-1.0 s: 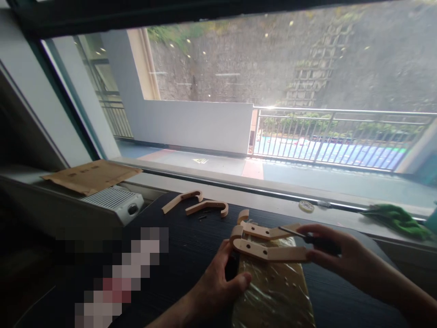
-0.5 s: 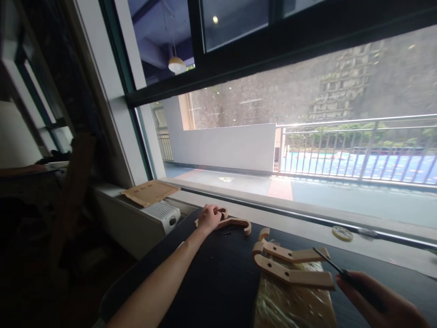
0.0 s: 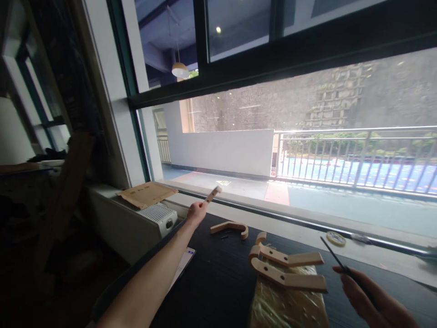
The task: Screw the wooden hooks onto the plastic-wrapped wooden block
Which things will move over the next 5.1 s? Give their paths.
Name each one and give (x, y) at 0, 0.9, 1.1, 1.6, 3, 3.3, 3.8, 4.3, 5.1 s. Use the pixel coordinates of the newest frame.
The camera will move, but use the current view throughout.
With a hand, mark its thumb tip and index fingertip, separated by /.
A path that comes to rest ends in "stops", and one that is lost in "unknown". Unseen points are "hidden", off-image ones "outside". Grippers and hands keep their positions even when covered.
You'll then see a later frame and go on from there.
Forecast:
black-handled screwdriver: hidden outside outside (363, 323) (347, 326) outside (232, 290) (218, 241) (217, 237)
curved wooden hook: (210, 197) (290, 273) (289, 273) (295, 289) (287, 294) (281, 295) (217, 272) (202, 267) (200, 266)
left hand: (210, 203)/(209, 203) (291, 282)/(284, 270) (296, 288)/(288, 273) (266, 297)/(270, 279) (265, 308)/(267, 301) (268, 307)/(268, 303) (223, 263)/(225, 265) (210, 252)/(211, 252) (209, 244)/(210, 248)

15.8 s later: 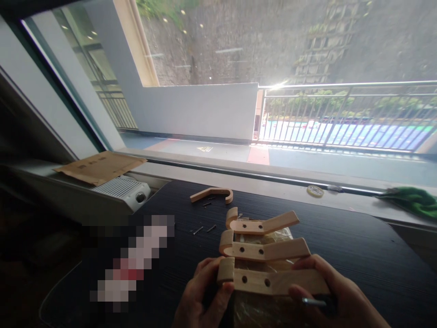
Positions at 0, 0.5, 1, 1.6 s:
curved wooden hook: (268, 282) (268, 292) (271, 294) (269, 290)
left hand: (230, 283)/(232, 265) (230, 296)/(227, 274) stops

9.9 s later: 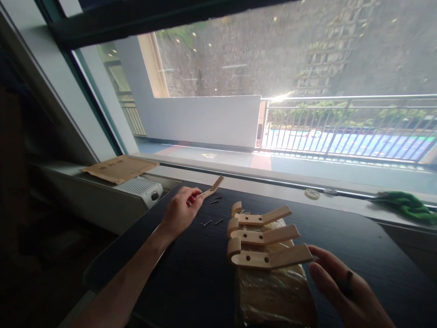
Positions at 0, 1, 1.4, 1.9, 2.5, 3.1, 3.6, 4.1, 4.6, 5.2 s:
black-handled screwdriver: (348, 281) (332, 274) (326, 271) (314, 272) (310, 268) (307, 262) (305, 263) (301, 260) (304, 261) (310, 252)
curved wooden hook: (268, 260) (272, 268) (271, 265) (271, 266) (270, 264) (268, 264) (268, 265) (267, 263) (268, 262) (267, 257)
small metal screw: (208, 222) (208, 222) (208, 222) (208, 222) (208, 222) (207, 222) hidden hidden hidden (251, 235)
left hand: (204, 199)/(203, 196) (238, 273)/(239, 269) (241, 261)/(245, 253) (240, 264)/(243, 252) (240, 264)/(245, 253) (206, 220)/(210, 222) (208, 217)/(208, 220) (267, 248)/(276, 259) (256, 240)/(268, 250) (253, 235)/(259, 243)

